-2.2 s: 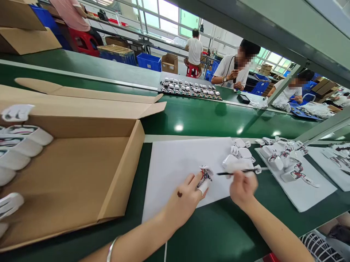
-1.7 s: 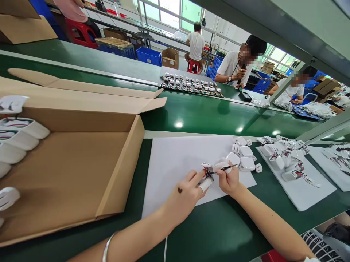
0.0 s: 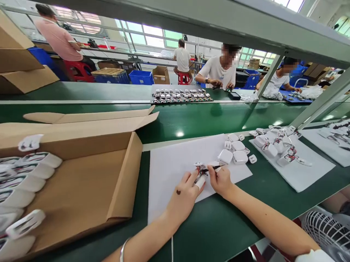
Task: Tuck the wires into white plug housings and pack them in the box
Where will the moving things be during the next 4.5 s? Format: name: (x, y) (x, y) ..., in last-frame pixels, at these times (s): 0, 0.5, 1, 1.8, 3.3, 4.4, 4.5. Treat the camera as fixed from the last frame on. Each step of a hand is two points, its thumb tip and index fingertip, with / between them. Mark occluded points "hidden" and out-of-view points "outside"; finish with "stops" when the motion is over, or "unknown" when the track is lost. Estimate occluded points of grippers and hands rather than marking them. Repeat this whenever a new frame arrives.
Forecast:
black tweezers: (214, 168) (225, 165) (218, 161) (209, 165) (234, 163) (228, 168) (227, 169)
white plug housing with wires: (201, 173) (201, 172) (200, 173) (198, 174) (186, 169) outside outside
left hand: (201, 180)/(201, 182) (202, 181)/(204, 179) (202, 182)/(203, 181) (203, 181)/(202, 180) (188, 173)/(186, 161) outside (11, 209)/outside
right hand: (210, 167)/(209, 175) (219, 165)/(215, 172) (215, 162)/(213, 172) (209, 164)/(211, 175) (230, 162)/(235, 178) (219, 174)/(221, 178) (218, 175)/(221, 180)

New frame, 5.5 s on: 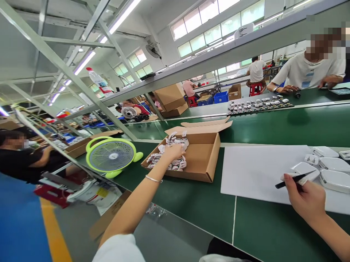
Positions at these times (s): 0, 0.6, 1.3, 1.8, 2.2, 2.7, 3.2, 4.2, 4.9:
black tweezers: (293, 180) outside (286, 167) (295, 172) (299, 168) (301, 167) (295, 165) (300, 166) (289, 178)
white plug housing with wires: (305, 170) (305, 170) (268, 181) (268, 177) (269, 179) stops
left hand: (185, 152)/(181, 150) (309, 183)/(303, 173) (268, 189)/(268, 170) (270, 188)/(270, 171) (272, 192)/(271, 174) (272, 191)/(270, 176) (270, 190)/(273, 181) (272, 188)/(275, 186) (272, 188)/(273, 177)
right hand: (280, 177)/(287, 191) outside (280, 164)/(288, 176) (296, 167)/(289, 177) (285, 167)/(285, 181) (296, 166)/(293, 176) (288, 164)/(291, 176) (293, 162)/(291, 174) (269, 183)/(279, 184)

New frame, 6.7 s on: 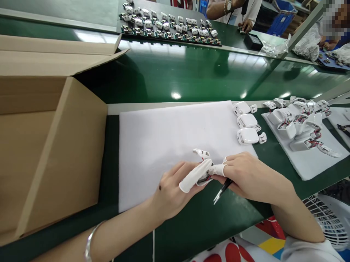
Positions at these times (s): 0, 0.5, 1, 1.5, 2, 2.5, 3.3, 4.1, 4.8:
black tweezers: (223, 190) (224, 194) (222, 193) (241, 167) (231, 161) (229, 152) (250, 165) (247, 168) (243, 181)
right hand: (224, 177)/(227, 184) (226, 180)/(232, 188) (226, 177)/(229, 186) (216, 169)/(223, 170) (208, 170)/(216, 171) (208, 167)/(215, 163) (235, 163)/(240, 161) (232, 164)/(227, 166) (227, 177)/(224, 179)

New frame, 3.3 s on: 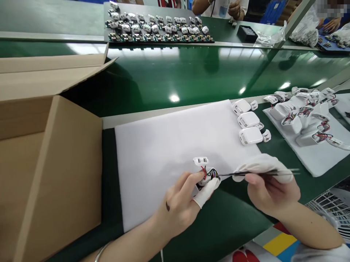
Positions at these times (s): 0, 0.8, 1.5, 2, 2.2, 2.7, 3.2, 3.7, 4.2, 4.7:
black tweezers: (257, 173) (253, 174) (250, 191) (246, 187) (244, 185) (255, 181) (242, 183) (247, 176) (229, 172) (237, 180)
left hand: (206, 184)/(212, 183) (210, 184)/(215, 183) (209, 185)/(213, 185) (209, 185)/(213, 183) (209, 186)/(211, 185) (212, 186)/(211, 192) (208, 186)/(211, 192) (210, 187)/(210, 197) (209, 185)/(211, 194) (208, 184)/(212, 188)
right hand: (239, 171)/(245, 169) (237, 171)/(231, 173) (232, 186)/(230, 189) unknown

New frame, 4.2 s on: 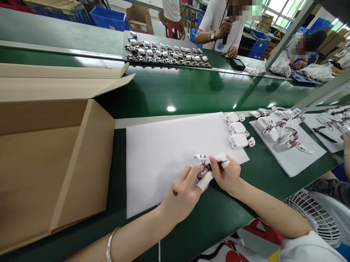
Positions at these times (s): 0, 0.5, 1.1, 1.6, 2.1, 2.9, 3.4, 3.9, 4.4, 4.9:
black tweezers: (220, 162) (225, 164) (222, 162) (224, 171) (234, 162) (227, 171) (228, 161) (234, 167) (229, 164) (231, 169)
left hand: (204, 176)/(205, 183) (203, 176)/(207, 179) (206, 178)/(208, 182) (204, 179)/(201, 191) (204, 177)/(209, 179) (205, 176)/(213, 173) (208, 177)/(211, 164) (207, 177)/(212, 164) (207, 177)/(213, 168) (208, 177)/(213, 163)
right hand: (213, 159)/(213, 167) (222, 159)/(218, 164) (219, 157)/(218, 166) (220, 166)/(217, 170) (236, 159)/(229, 165) (227, 165)/(223, 174) (229, 153)/(230, 169) (232, 158)/(228, 165) (226, 157)/(224, 172) (234, 164)/(232, 177)

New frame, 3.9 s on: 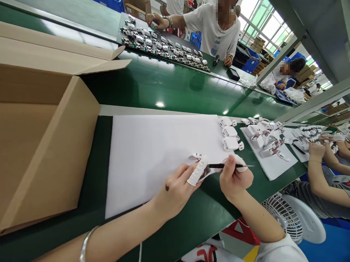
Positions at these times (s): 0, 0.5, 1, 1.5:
black tweezers: (229, 166) (222, 164) (226, 167) (217, 163)
right hand: (228, 158)/(222, 164) (221, 156)/(217, 171) (230, 162)/(225, 175) (216, 159)/(217, 174)

